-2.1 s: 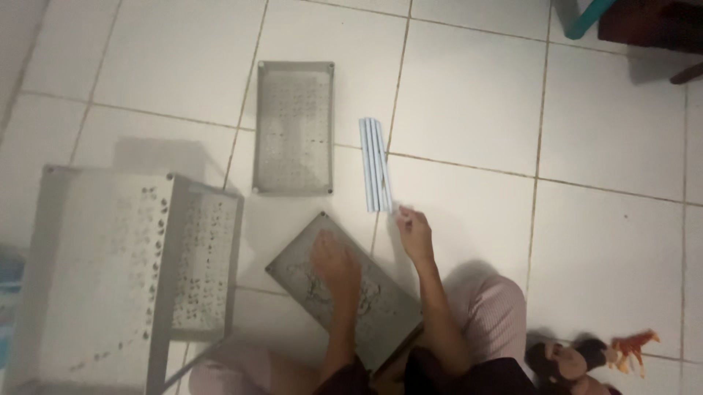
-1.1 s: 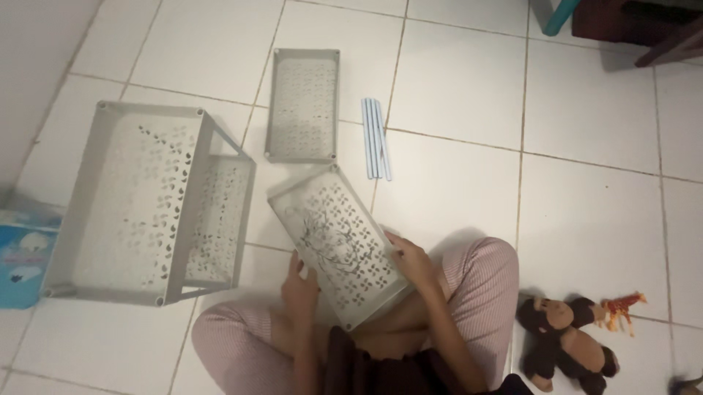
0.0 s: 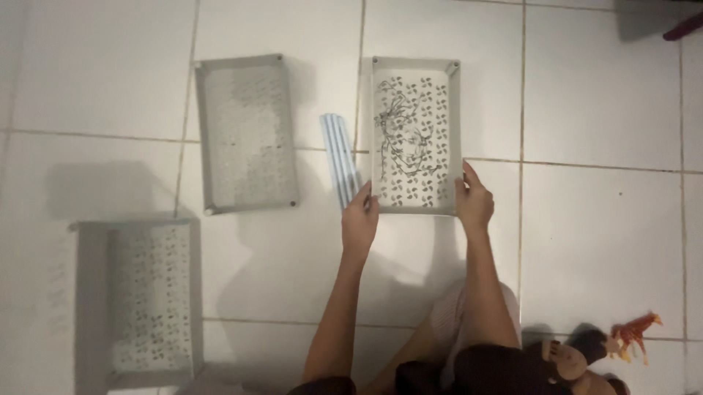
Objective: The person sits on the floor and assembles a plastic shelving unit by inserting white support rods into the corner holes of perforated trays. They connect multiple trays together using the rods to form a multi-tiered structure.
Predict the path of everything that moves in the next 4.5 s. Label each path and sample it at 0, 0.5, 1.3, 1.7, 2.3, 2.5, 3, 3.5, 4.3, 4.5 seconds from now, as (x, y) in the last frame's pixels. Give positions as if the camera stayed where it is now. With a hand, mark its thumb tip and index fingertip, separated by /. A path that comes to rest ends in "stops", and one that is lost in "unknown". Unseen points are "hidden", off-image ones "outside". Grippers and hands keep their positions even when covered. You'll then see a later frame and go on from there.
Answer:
gray perforated tray with black scribbles: (414, 136) (413, 129) (419, 123) (419, 123) (419, 123) (419, 123) (416, 123) (400, 120) stops
bunch of bluish-white support rods: (341, 160) (341, 160) (341, 159) (339, 160) (328, 146) (327, 149) (328, 147) (322, 139) (314, 140) (314, 139)
left hand: (375, 196)/(367, 180) (371, 192)/(365, 179) (345, 218)/(334, 203) (343, 221)/(334, 200) (334, 203)/(322, 187) (340, 215)/(339, 194) (336, 211)/(339, 190) (328, 204)/(330, 181) (321, 200)/(323, 178) (324, 205)/(325, 184)
right hand: (458, 178)/(465, 160) (455, 176)/(461, 158) (358, 223)/(347, 201) (357, 222)/(349, 197) (340, 211)/(335, 189) (351, 200)/(347, 179) (359, 198)/(368, 174) (350, 204)/(358, 180) stops

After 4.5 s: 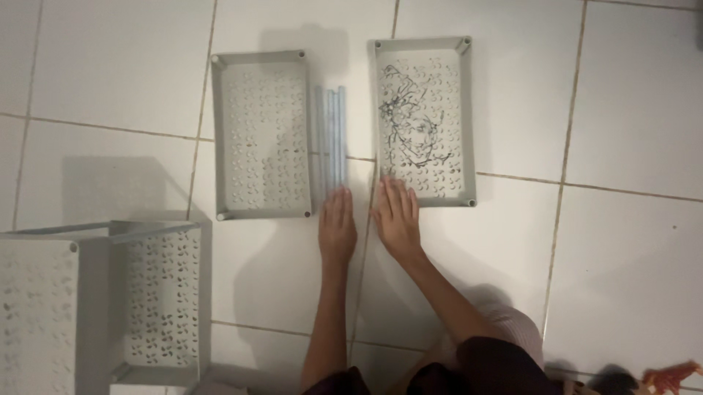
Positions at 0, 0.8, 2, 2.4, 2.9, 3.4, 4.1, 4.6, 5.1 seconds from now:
gray perforated tray with black scribbles: (424, 122) (427, 142) stops
plain gray perforated tray: (263, 134) (255, 135) (202, 283) stops
bunch of bluish-white support rods: (332, 146) (338, 163) stops
two-tier gray plastic shelf unit: (101, 309) (101, 309) (142, 265) (220, 257) (275, 266) (295, 270) (354, 275) (406, 266) (417, 251)
left hand: (342, 211)/(344, 190) (288, 212)/(256, 209) (213, 371)/(170, 367) outside outside/(320, 393) outside outside outside/(282, 362) (322, 373)/(333, 339)
right hand: (372, 208)/(382, 184) (326, 221)/(312, 198) (230, 365)/(225, 336) (332, 304)/(331, 277) (386, 306)/(395, 281) outside (426, 349)/(437, 354) outside outside

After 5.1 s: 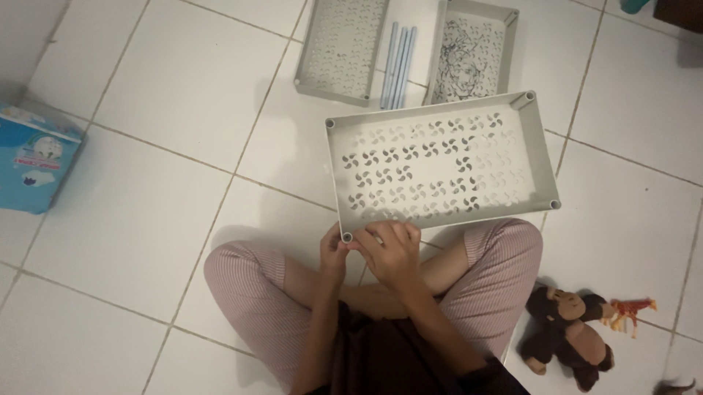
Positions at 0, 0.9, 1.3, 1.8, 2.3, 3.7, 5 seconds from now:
two-tier gray plastic shelf unit: (439, 165) (451, 176) (455, 172) (457, 169) (451, 168) (370, 147) (340, 133)
left hand: (345, 240)/(354, 224) (344, 246)/(361, 239) (346, 229)/(362, 225) (346, 234)/(364, 231) (343, 224)/(356, 228) (363, 207)/(316, 192) (384, 246)/(393, 255)
right hand: (349, 243)/(358, 233) (353, 247)/(365, 242) (400, 237)/(423, 224) (373, 230)/(383, 210) (377, 229)/(379, 211) (404, 221)/(409, 205) (367, 236)/(388, 241)

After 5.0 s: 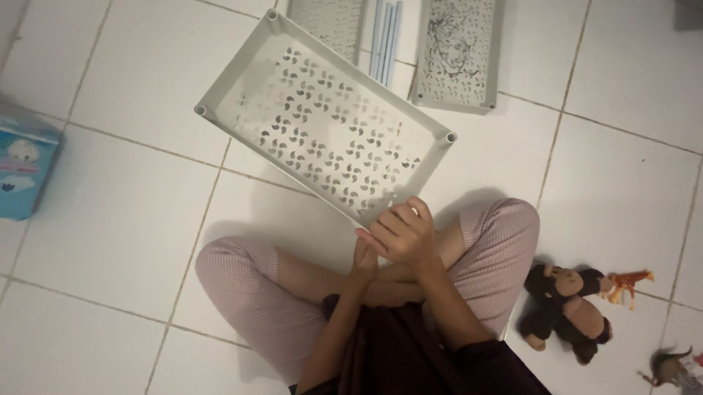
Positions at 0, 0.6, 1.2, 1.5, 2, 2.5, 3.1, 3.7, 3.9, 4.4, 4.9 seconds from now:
two-tier gray plastic shelf unit: (325, 123) (331, 120) (330, 112) (329, 111) (314, 124) (313, 136) (309, 149) (310, 137) (316, 157) (304, 140) (297, 152)
left hand: (376, 236)/(385, 244) (363, 233)/(378, 229) (401, 217)/(366, 214) (395, 207)/(373, 223) (392, 212)/(375, 227) (394, 213)/(375, 228) (433, 204)/(408, 217) (408, 198)/(403, 216) (414, 200)/(408, 222) (394, 205)/(386, 227) (393, 203)/(389, 226)
right hand: (358, 227)/(379, 231) (349, 226)/(370, 227) (365, 226)/(359, 208) (385, 207)/(363, 203) (376, 215)/(360, 223) (423, 200)/(438, 168) (409, 212)/(410, 203) (383, 213)/(388, 210) (388, 217)/(392, 223) (389, 213)/(375, 213) (377, 215)/(375, 223)

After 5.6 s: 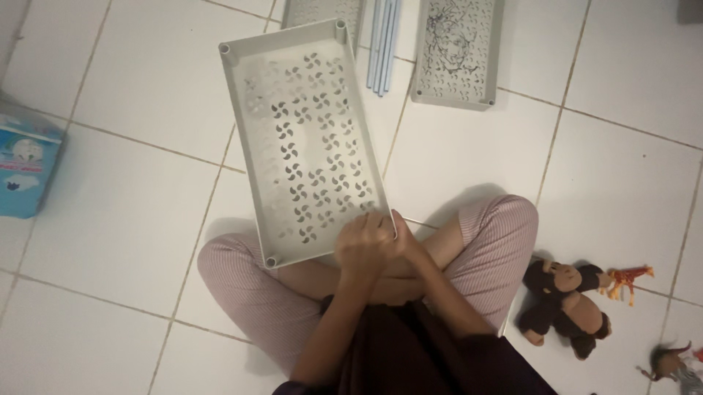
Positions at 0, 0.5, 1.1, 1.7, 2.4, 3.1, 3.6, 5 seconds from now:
two-tier gray plastic shelf unit: (308, 143) (302, 153) (307, 158) (314, 139) (268, 126) (282, 144) (277, 161) (277, 162)
left hand: (389, 210)/(381, 232) (394, 212)/(388, 234) (398, 213)/(388, 235) (377, 230)/(360, 248) (257, 222)/(264, 204) (352, 193)/(342, 175) (419, 205)/(385, 210) (392, 207)/(377, 229)
right hand: (378, 230)/(372, 218) (391, 220)/(382, 222) (384, 214)/(377, 225) (389, 231)/(378, 185) (382, 156)/(368, 125) (384, 182)/(408, 149) (377, 211)/(383, 194) (381, 205)/(366, 204)

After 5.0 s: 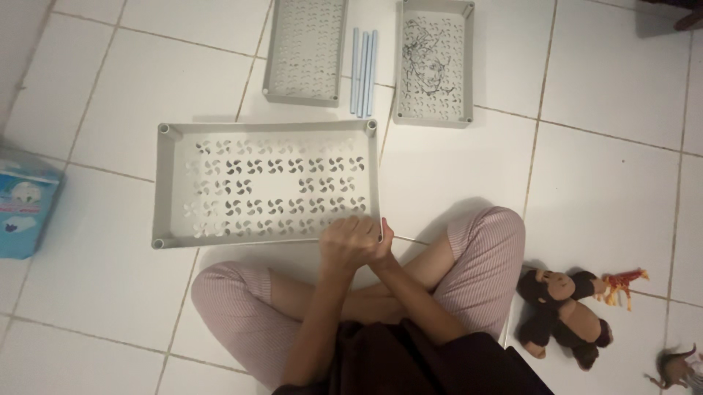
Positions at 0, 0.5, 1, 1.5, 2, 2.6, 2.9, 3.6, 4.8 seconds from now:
two-tier gray plastic shelf unit: (267, 184) (274, 167) (273, 172) (281, 178) (282, 183) (282, 187) (280, 182) (309, 148) (274, 162)
left hand: (378, 220)/(364, 242) (361, 246)/(349, 246) (390, 195)/(365, 181) (404, 204)/(381, 216) (399, 202)/(385, 226) (393, 226)/(380, 238) (392, 241)/(363, 261) (232, 234)/(235, 229) (378, 210)/(377, 195)
right hand: (374, 221)/(358, 221) (387, 216)/(385, 199) (375, 186)/(378, 168) (378, 219)/(384, 202) (389, 211)/(375, 208) (387, 230)/(379, 203) (373, 189)/(353, 165) (349, 190)/(345, 177) (385, 190)/(376, 181)

